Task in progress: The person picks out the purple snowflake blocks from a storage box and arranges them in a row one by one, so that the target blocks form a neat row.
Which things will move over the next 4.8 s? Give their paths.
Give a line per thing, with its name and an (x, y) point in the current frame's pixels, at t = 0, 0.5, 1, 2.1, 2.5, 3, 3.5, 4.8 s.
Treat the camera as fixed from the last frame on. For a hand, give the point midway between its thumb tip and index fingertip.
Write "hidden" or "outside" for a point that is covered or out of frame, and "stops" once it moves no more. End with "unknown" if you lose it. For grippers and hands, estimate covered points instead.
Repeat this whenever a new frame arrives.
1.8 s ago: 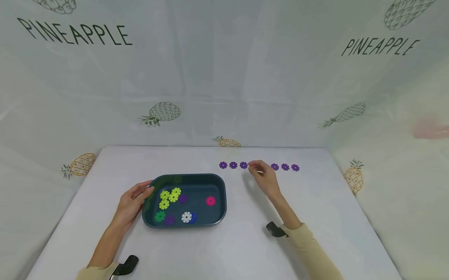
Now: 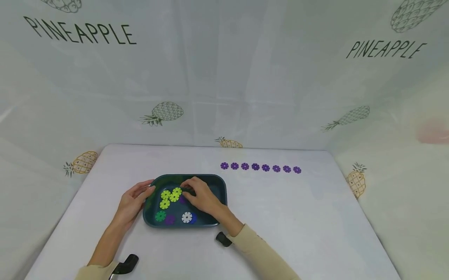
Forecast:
purple snowflake block: (183, 200) (184, 199) (185, 195) (222, 170) (239, 167) (256, 164) (274, 163) (308, 170)
right hand: (180, 193) (180, 203) (180, 198) (223, 171) (239, 167) (258, 165) (279, 164) (313, 170)

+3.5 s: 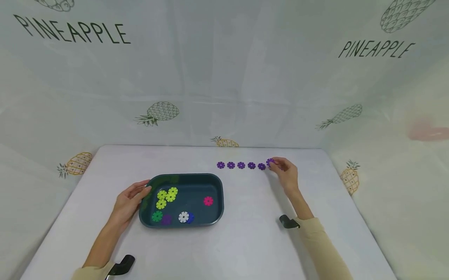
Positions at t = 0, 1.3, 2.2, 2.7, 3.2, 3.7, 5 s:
purple snowflake block: (270, 162) (303, 168) stops
right hand: (274, 163) (308, 168) (300, 166) (281, 165) (257, 166) (236, 168) (173, 193)

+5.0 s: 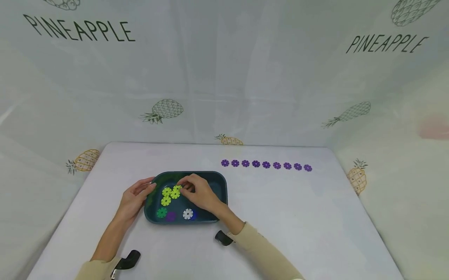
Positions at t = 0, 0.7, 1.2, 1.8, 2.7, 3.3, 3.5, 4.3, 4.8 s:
purple snowflake block: (171, 216) (171, 216) (171, 216) (171, 215) (201, 184) (225, 168) (234, 166) (270, 162) (290, 161)
right hand: (178, 190) (170, 211) (170, 220) (170, 217) (201, 186) (227, 168) (236, 166) (274, 163) (295, 163)

